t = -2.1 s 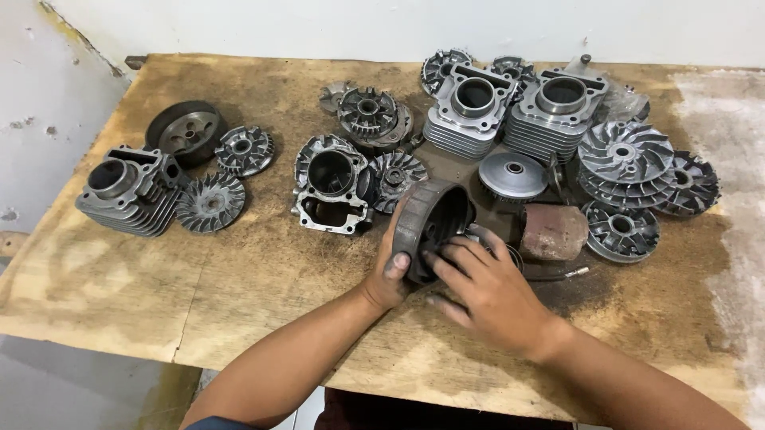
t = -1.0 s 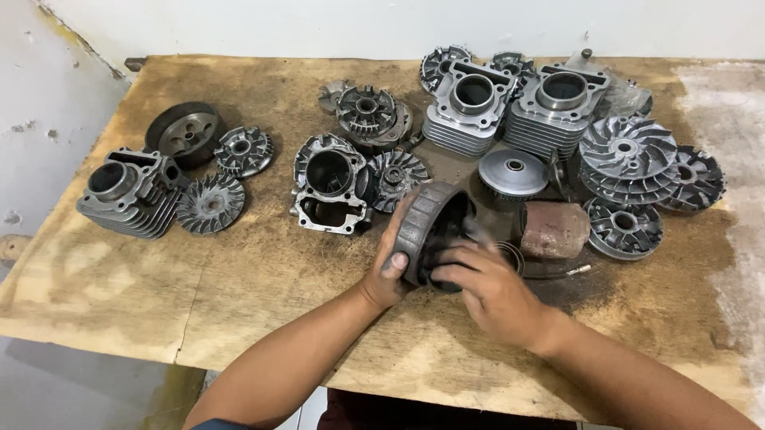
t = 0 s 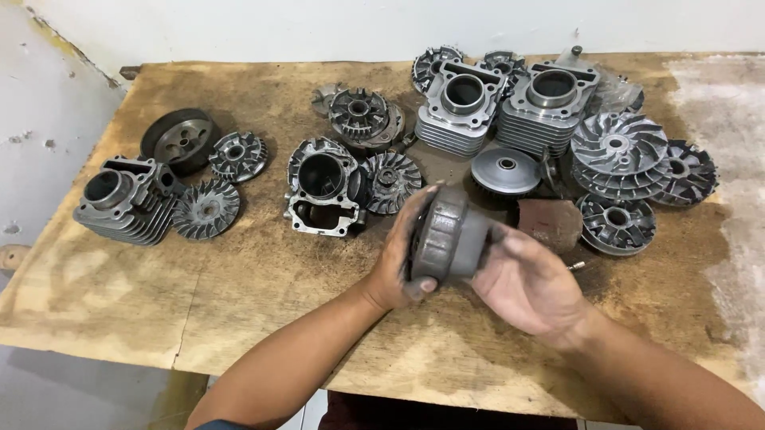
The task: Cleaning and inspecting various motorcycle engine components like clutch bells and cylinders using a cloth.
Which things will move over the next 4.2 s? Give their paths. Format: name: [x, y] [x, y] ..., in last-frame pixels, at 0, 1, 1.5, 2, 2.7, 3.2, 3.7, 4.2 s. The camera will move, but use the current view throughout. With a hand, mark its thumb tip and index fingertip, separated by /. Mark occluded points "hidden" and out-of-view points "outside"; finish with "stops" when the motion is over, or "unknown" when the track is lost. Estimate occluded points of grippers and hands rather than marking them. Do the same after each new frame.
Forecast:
dark metal clutch bell: [440, 234] [429, 212] [437, 215] [446, 225] [448, 226] [436, 225] [440, 245] [442, 226]
gray abrasive cloth: [473, 242] [447, 245] [454, 245] [511, 204] [488, 200] [451, 245] [480, 191] [467, 202]
left hand: [440, 285]/[435, 190] [368, 212]/[415, 179] [410, 239]/[439, 190] [460, 279]/[443, 185] [454, 285]/[453, 201] [424, 278]/[439, 184] [448, 265]/[458, 187] [442, 256]/[451, 212]
right hand: [500, 235]/[454, 210] [444, 257]/[439, 254] [448, 279]/[441, 256] [520, 205]/[520, 177] [477, 247]/[458, 220] [451, 277]/[429, 267] [461, 245]/[459, 189] [435, 275]/[431, 218]

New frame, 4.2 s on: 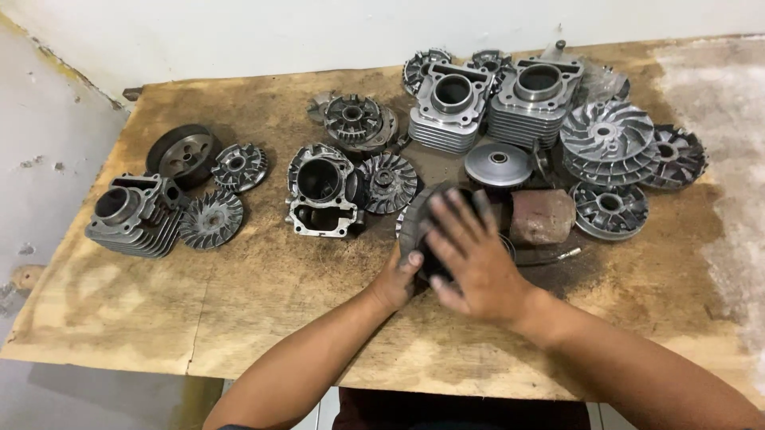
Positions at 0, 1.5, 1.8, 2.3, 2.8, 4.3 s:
dark metal clutch bell: [433, 229] [441, 251] [437, 247] [449, 248] [453, 258] [412, 236]
gray abrasive cloth: [454, 205] [465, 213] [457, 213] [463, 202] [469, 214] [434, 198]
left hand: [434, 258]/[441, 215] [472, 326]/[434, 200] [470, 314]/[416, 196] [474, 304]/[431, 210] [442, 272]/[447, 209] [408, 235]/[413, 179]
right hand: [430, 278]/[420, 223] [456, 282]/[433, 224] [448, 297]/[431, 232] [430, 302]/[458, 191] [424, 301]/[464, 214] [406, 276]/[422, 208]

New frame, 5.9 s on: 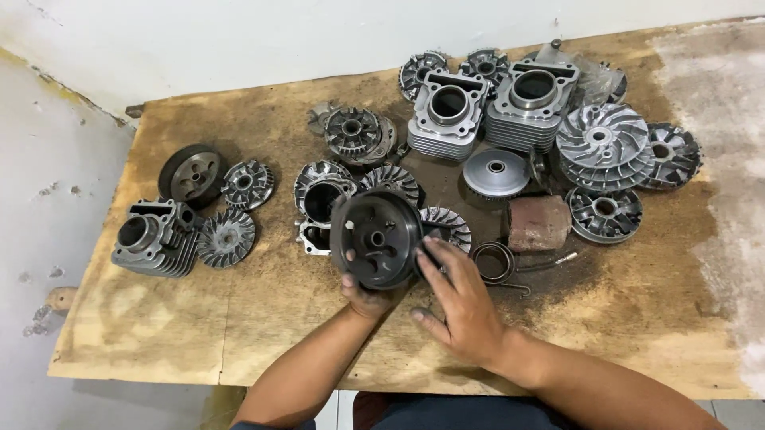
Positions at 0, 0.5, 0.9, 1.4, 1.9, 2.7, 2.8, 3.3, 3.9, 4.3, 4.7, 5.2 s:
dark metal clutch bell: [377, 239] [376, 236] [423, 258] [429, 260] [428, 249] [425, 260] [430, 260] [427, 246] [459, 218] [431, 242] [434, 236] [424, 246]
gray abrasive cloth: [426, 248] [420, 240] [442, 219] [438, 228] [415, 261] [429, 234] [447, 217] [453, 257] [511, 223] [511, 210] [510, 200] [439, 233]
left hand: [362, 264]/[382, 207] [343, 256]/[366, 212] [375, 250]/[414, 222] [381, 247]/[432, 237] [349, 256]/[389, 245] [365, 231]/[414, 213] [365, 231]/[415, 212] [376, 228]/[415, 215] [323, 223]/[406, 192] [384, 225]/[418, 213] [390, 229]/[417, 213] [360, 219]/[421, 216]
right hand: [412, 308]/[417, 251] [411, 299]/[412, 250] [435, 296]/[434, 222] [421, 309]/[416, 240] [409, 340]/[390, 283] [409, 302]/[394, 249] [437, 246]/[431, 213] [456, 267]/[447, 262] [494, 235]/[480, 203] [485, 219]/[462, 206] [515, 200]/[507, 203] [410, 293]/[416, 227]

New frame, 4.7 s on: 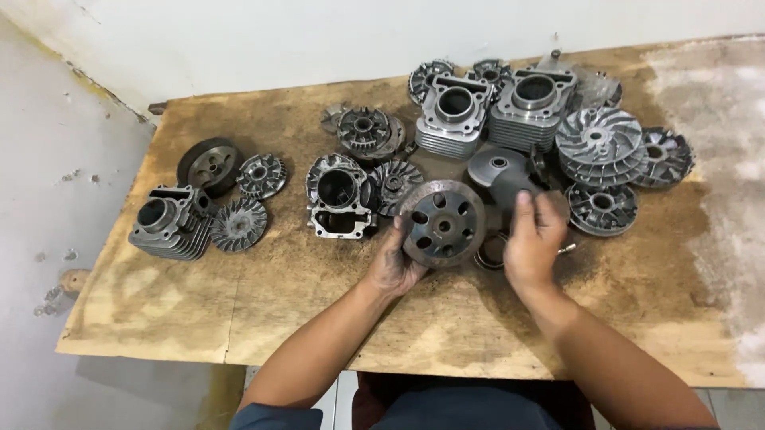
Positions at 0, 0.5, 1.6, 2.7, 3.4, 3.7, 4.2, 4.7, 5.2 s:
dark metal clutch bell: [442, 223] [434, 228] [439, 238] [420, 224] [417, 224] [414, 219] [420, 223] [433, 230] [436, 230]
gray abrasive cloth: [515, 189] [447, 218] [467, 200] [457, 213] [414, 236] [423, 246] [470, 214] [504, 197] [436, 242]
left hand: [402, 214]/[427, 203] [376, 199]/[432, 201] [361, 209]/[433, 211] [342, 215]/[402, 195] [333, 218]/[382, 213] [333, 224]/[371, 216] [342, 209]/[394, 196] [358, 211]/[409, 199] [367, 218]/[422, 200]
right hand: [520, 188]/[512, 191] [418, 273]/[426, 213] [445, 252]/[446, 200] [434, 271]/[441, 217] [401, 313]/[396, 254] [413, 315]/[405, 258] [467, 235]/[466, 206] [527, 203]/[524, 189] [436, 292]/[422, 255]

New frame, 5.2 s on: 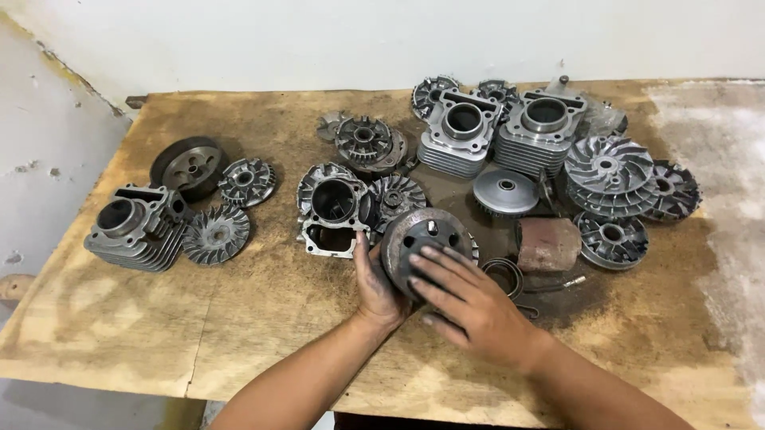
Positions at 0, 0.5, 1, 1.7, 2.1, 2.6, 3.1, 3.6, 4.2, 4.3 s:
gray abrasive cloth: [426, 265] [440, 256] [440, 253] [448, 247] [453, 239] [414, 279] [446, 252] [427, 263] [442, 255] [443, 256]
left hand: [354, 236]/[412, 221] [360, 244]/[409, 224] [365, 245]/[413, 229] [352, 239]/[407, 215] [347, 238]/[402, 215] [340, 240]/[392, 216] stops
right hand: [422, 319]/[411, 278] [430, 299]/[426, 263] [419, 315]/[417, 265] [422, 303]/[421, 255] [423, 297]/[428, 239] [402, 338]/[392, 299] [429, 298]/[426, 255] [421, 316]/[411, 285] [433, 293]/[423, 268] [440, 284]/[431, 267]

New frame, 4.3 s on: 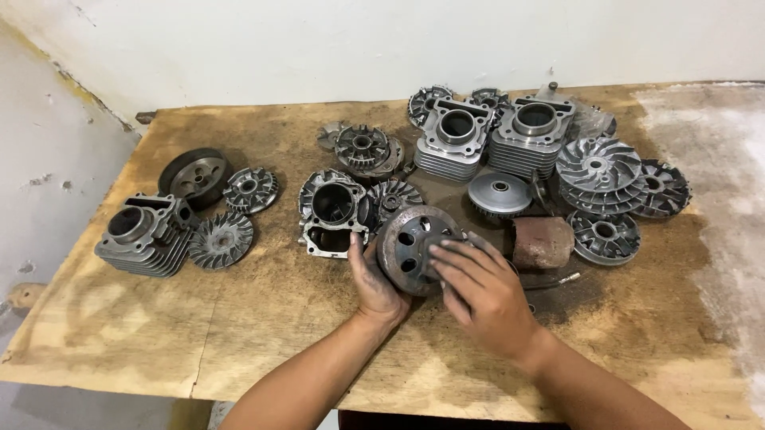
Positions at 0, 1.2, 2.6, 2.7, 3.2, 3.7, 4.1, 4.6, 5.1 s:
gray abrasive cloth: [445, 254] [450, 256] [435, 259] [446, 247] [425, 255] [455, 238] [461, 233] [434, 262] [446, 255]
left hand: [352, 239]/[396, 215] [355, 237]/[401, 214] [352, 226]/[404, 218] [352, 228]/[400, 222] [353, 236]/[400, 219] [357, 225]/[400, 219] [377, 219]/[407, 216] [393, 235]/[406, 240] [388, 233]/[401, 241]
right hand: [442, 282]/[433, 265] [441, 282]/[436, 264] [426, 293]/[418, 263] [434, 278]/[434, 248] [420, 322]/[408, 269] [423, 291]/[428, 233] [429, 284]/[436, 224] [414, 335]/[408, 266] [419, 306]/[421, 245]

